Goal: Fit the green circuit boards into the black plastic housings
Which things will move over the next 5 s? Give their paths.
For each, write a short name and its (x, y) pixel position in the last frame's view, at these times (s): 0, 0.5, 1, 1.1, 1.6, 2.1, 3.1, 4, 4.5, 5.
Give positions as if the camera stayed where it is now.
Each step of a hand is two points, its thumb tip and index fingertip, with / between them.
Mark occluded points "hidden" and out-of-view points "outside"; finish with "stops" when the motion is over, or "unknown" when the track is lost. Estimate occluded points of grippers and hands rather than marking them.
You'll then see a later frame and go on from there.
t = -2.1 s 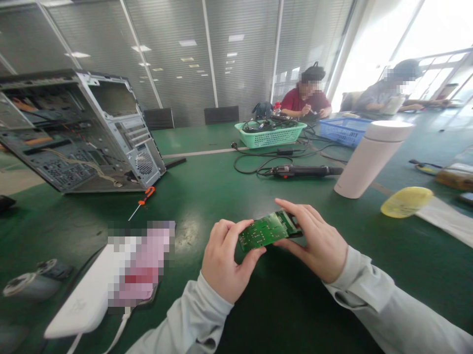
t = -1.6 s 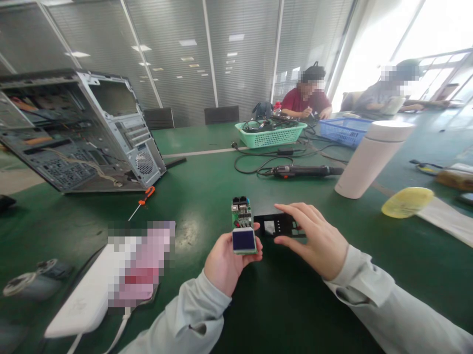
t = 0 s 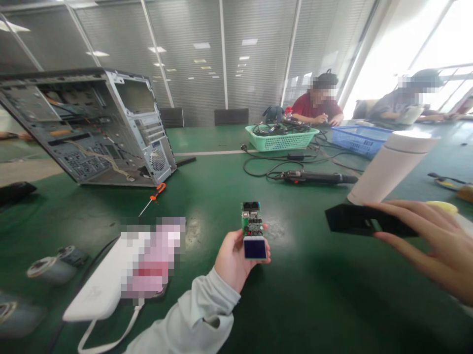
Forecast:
green circuit board with display: (253, 231) (255, 232) (258, 226) (257, 226) (271, 245) (276, 242) (293, 243) (466, 246) (444, 249) (416, 245)
black plastic housing: (368, 220) (397, 235) (438, 257) (438, 257) (438, 257) (438, 257) (438, 257) (438, 257) (438, 257) (424, 248)
left hand: (245, 227)/(266, 228) (245, 230)/(266, 229) (259, 225)/(262, 228) (264, 226)/(259, 228) (264, 251)/(267, 235) (270, 251)/(263, 232) (242, 224)/(248, 220) (250, 233)/(252, 226) stops

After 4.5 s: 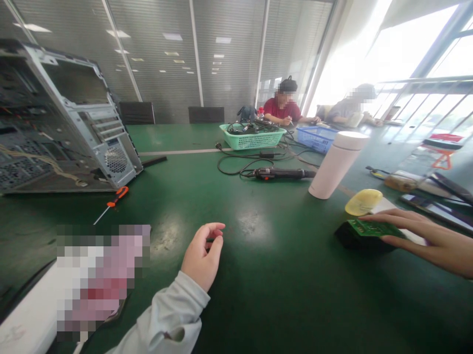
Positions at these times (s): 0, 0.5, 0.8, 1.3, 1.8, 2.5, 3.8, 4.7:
green circuit board with display: (375, 229) (356, 229) (344, 228) (235, 228) (239, 225) (244, 222) (245, 237) (218, 226)
black plastic housing: (367, 239) (353, 233) (345, 230) (233, 229) (241, 235) (241, 231) (243, 241) (256, 220)
left hand: (220, 236)/(224, 229) (220, 236)/(224, 229) (221, 237)/(226, 230) (214, 231)/(220, 223) (212, 231)/(226, 223) (212, 229)/(217, 218) (239, 250)/(236, 225) (213, 229)/(233, 227)

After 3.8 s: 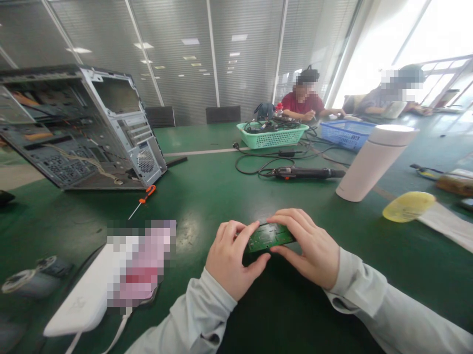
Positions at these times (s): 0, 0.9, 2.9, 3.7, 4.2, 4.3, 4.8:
green circuit board with display: (268, 237) (239, 224) (238, 214) (259, 242) (268, 237) (270, 237) (295, 236)
black plastic housing: (271, 241) (282, 220) (411, 246) stops
left hand: (261, 249)/(258, 224) (235, 227)/(255, 226) (240, 221)/(246, 222) (259, 251)/(262, 230) (263, 255)/(250, 216) (262, 253)/(245, 214) (253, 241)/(255, 230)
right hand: (272, 242)/(269, 222) (284, 222)/(282, 209) unknown

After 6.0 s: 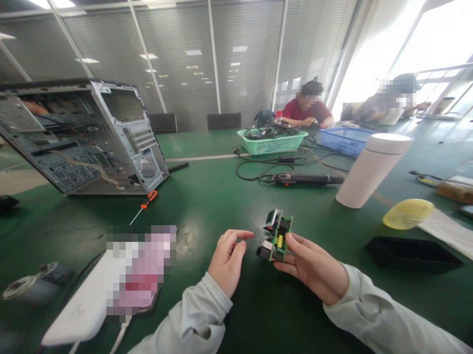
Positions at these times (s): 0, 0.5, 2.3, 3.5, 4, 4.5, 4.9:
green circuit board with display: (276, 237) (274, 235) (428, 245) (393, 240) (256, 233) (269, 239) (267, 240)
black plastic housing: (412, 255) (412, 255) (412, 255) (399, 239) (253, 236) (266, 239) (264, 239)
left hand: (243, 242)/(253, 238) (243, 242)/(253, 238) (236, 242)/(246, 233) (236, 243)/(246, 234) (232, 244)/(244, 239) (236, 241)/(248, 227) (240, 243)/(248, 227)
right hand: (282, 235)/(273, 235) (278, 232)/(265, 235) (441, 252)/(414, 228) (400, 253)/(386, 225) (257, 245)/(262, 227) (271, 231)/(260, 245) (270, 227)/(256, 244)

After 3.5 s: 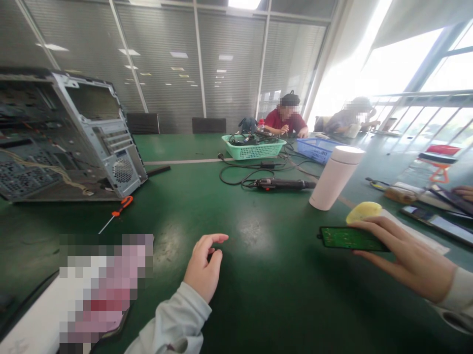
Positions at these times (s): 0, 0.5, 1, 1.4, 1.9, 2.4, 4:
green circuit board with display: (353, 239) (236, 239) (249, 244) (247, 245) (249, 240) (252, 244) (219, 236)
black plastic housing: (355, 239) (234, 242) (247, 244) (245, 245) (250, 239) (254, 245) (259, 237)
left hand: (217, 250)/(227, 240) (213, 252)/(225, 246) (216, 248)/(229, 233) (220, 251)/(229, 233) (229, 251)/(229, 230) (231, 253)/(233, 239) (211, 239)/(232, 237)
right hand: (357, 250)/(347, 226) (236, 251)/(242, 233) (252, 236)/(240, 251) (250, 232)/(237, 250) (254, 248)/(251, 233) (251, 255)/(251, 231) (255, 235)/(240, 242)

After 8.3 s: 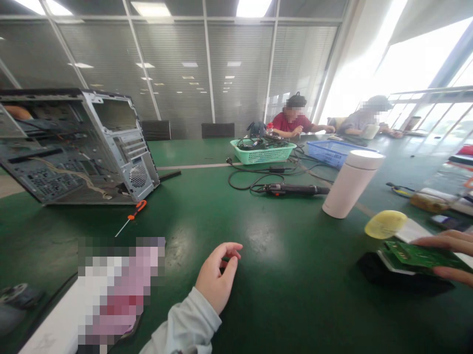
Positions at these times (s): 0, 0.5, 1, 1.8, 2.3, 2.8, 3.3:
green circuit board with display: hidden hidden hidden (287, 246) (252, 249) (253, 248) (255, 247)
black plastic housing: (403, 275) (403, 275) (346, 261) (289, 247) (252, 249) (256, 253) (258, 246)
left hand: (235, 257)/(241, 250) (235, 256)/(241, 249) (235, 256)/(241, 250) (234, 258)/(241, 250) (223, 251)/(234, 240) (232, 255)/(231, 231) (237, 261)/(237, 243)

